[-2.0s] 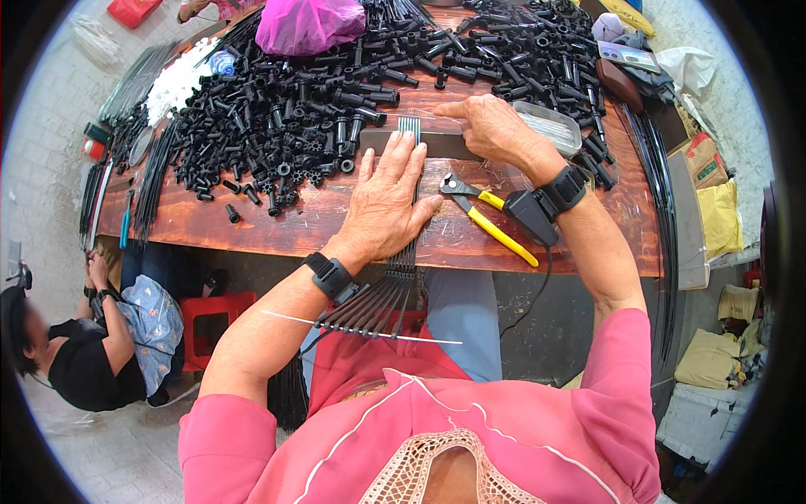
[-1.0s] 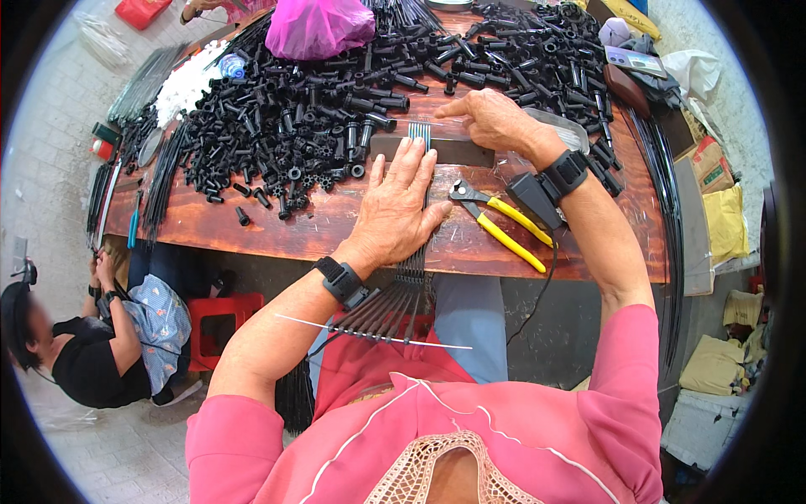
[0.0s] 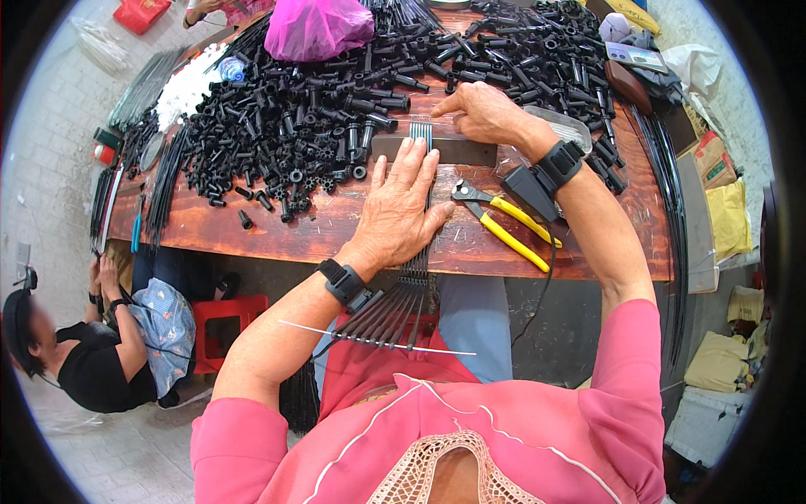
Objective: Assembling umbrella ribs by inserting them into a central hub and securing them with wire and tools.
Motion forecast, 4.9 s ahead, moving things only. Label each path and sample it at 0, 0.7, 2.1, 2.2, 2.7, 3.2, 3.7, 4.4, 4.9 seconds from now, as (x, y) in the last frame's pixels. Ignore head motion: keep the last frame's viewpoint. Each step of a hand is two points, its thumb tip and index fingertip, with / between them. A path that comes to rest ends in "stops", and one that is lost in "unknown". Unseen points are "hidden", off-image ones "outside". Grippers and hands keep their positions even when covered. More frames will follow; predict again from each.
bundle of black umbrella ribs threaded with wire: hidden (415, 253) (390, 354) (351, 341) (347, 316) (463, 278) (389, 320) (369, 348) (397, 401)
right hand: (466, 118)/(435, 112) (457, 190)/(428, 161) (325, 212)/(367, 214) (364, 202)/(382, 215) (338, 358)/(341, 280) (458, 261)/(449, 244) (375, 367)/(375, 348) (378, 377)/(366, 348) (363, 367)/(361, 358)

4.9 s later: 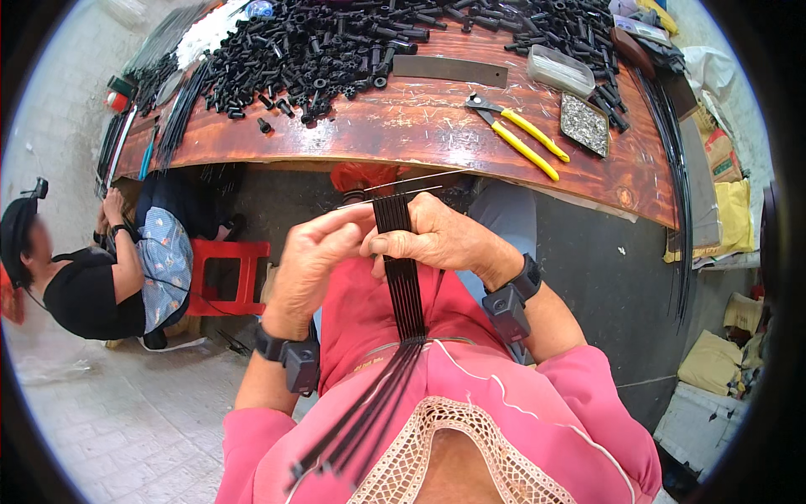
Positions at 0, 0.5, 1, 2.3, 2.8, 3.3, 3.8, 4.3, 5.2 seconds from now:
left hand: (349, 219)/(365, 207) (381, 204)/(397, 195) (385, 195)/(402, 191) (352, 209)/(361, 197) (334, 179)/(357, 171) (372, 204)/(378, 194) (319, 202)/(326, 187) (268, 54)/(274, 43) (235, 100)/(235, 113)
right hand: (373, 248)/(370, 249) (442, 176)/(441, 197) (407, 164)/(423, 179) (367, 237)/(369, 243) (373, 237)/(365, 234) (377, 233)/(371, 238) (382, 238)/(379, 250) (390, 229)/(386, 242) (392, 231)/(388, 241)

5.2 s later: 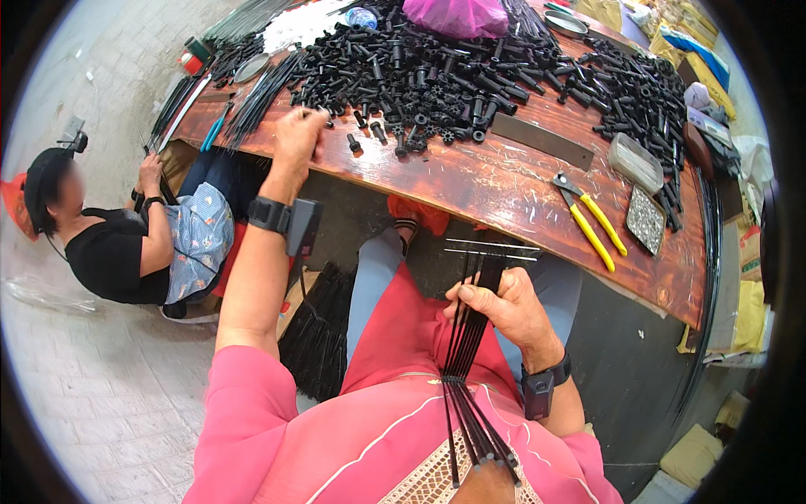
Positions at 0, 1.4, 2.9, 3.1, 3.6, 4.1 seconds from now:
bundle of black umbrella ribs threaded with wire: (460, 353) (464, 353) (465, 351) (465, 350) (467, 337) (467, 345)
left hand: (326, 108)/(323, 122) (440, 219)/(449, 196) (443, 233)/(458, 200) (449, 238)/(459, 208) (451, 223)/(454, 213) (445, 227)/(450, 218)
right hand: (463, 289)/(454, 295) (454, 284)/(445, 291) (456, 280)/(447, 290) (453, 280)/(446, 287) (466, 259)/(471, 275) (466, 263)/(463, 272)

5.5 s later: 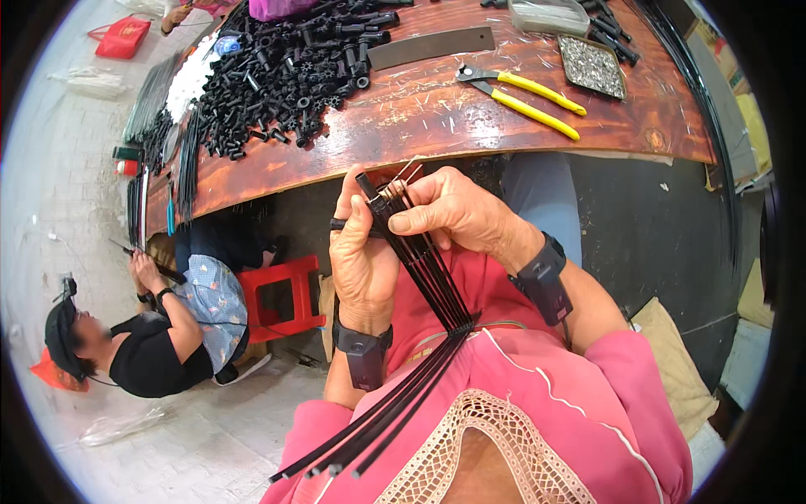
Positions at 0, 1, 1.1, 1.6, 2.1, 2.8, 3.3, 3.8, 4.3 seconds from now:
short black plastic rib hub: (370, 193) (392, 176) (395, 176) (399, 169) (398, 171) (398, 167) (405, 166) hidden hidden
long black plastic runner sleeve: (343, 226) (360, 220) (362, 218) (322, 195) (359, 123) (379, 126) (381, 126) (374, 140) (380, 139)
left hand: (357, 202)/(361, 168) (383, 208)/(370, 161) (387, 207)/(374, 159) (313, 191)/(319, 167) (355, 118)/(362, 103) (380, 136)/(380, 114) (383, 137)/(379, 108) (379, 155)/(375, 119) (385, 149)/(379, 117)
right hand: (391, 224)/(411, 230) (404, 213)/(385, 178) (405, 213)/(386, 180) (407, 199)/(396, 185) (408, 199)/(397, 192) (408, 196)/(397, 187) (415, 201)/(402, 180) (412, 202)/(407, 196) (413, 198)/(407, 195)

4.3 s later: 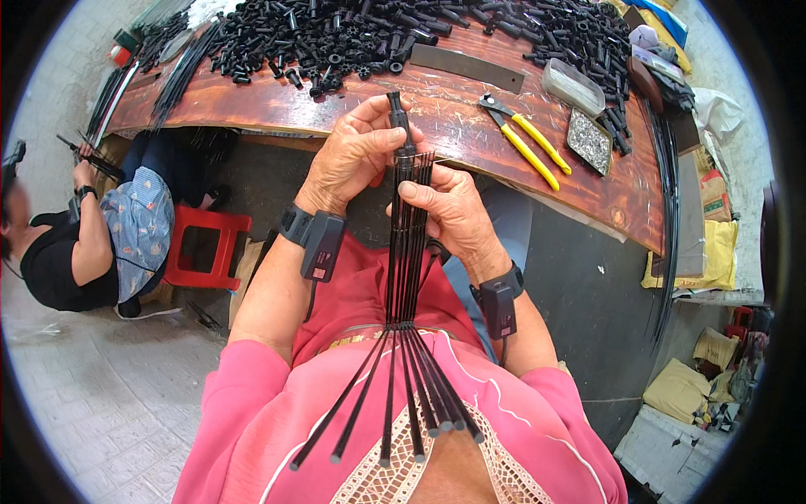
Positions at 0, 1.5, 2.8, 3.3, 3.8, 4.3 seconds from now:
bundle of black umbrella ribs threaded with wire: (403, 287) (404, 286) (411, 284) (408, 285) (432, 256) (372, 232)
long black plastic runner sleeve: (399, 122) (404, 129) (400, 130) (397, 129) (411, 119) (358, 99)
left hand: (402, 131)/(406, 104) (390, 172)/(413, 119) (390, 180)/(391, 116) (382, 174)/(372, 111) (387, 412)/(443, 227) (369, 129)/(362, 117)
right hand: (405, 185)/(397, 182) (406, 184)/(396, 176) (403, 190)/(393, 183) (396, 189)/(386, 177) (408, 171)/(399, 167) (359, 159)/(351, 146)

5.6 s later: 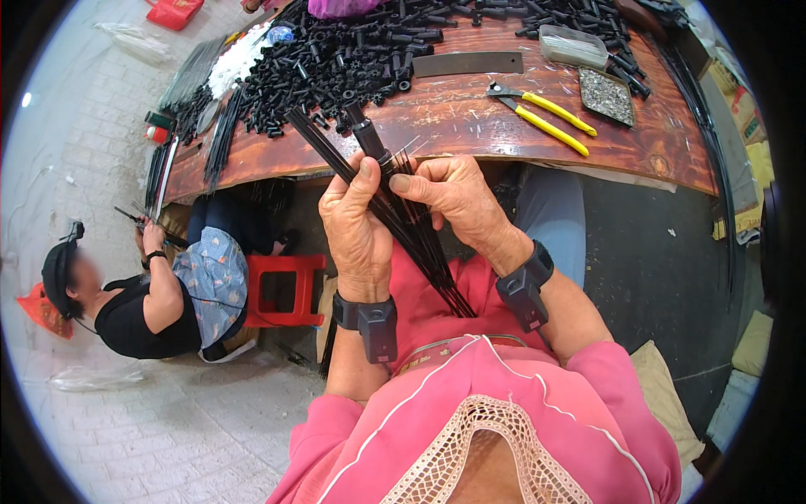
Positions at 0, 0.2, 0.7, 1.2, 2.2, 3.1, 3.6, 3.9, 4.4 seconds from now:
bundle of black umbrella ribs threaded with wire: (413, 233) (413, 235) (401, 240) (400, 234) (393, 227) (383, 225) (387, 222) (389, 222) (396, 232)
long black plastic runner sleeve: (369, 137) (370, 137) (348, 135) (350, 135) (338, 138) (330, 152) (339, 149) stops
left hand: (367, 162)/(371, 151) (357, 159)/(377, 154) (366, 153)/(368, 150) (347, 147)/(358, 148) (314, 152)/(354, 136) (307, 167)/(347, 154) (317, 161)/(364, 151) (318, 160)/(378, 157) (314, 171)/(385, 158)
right hand: (396, 181)/(407, 204) (397, 178)/(400, 196) (370, 181)/(389, 204) (371, 182)/(378, 178) (360, 183)/(380, 192) (353, 200)/(378, 193) (363, 187)/(391, 191) (371, 193)/(384, 163) (374, 201)/(368, 176)

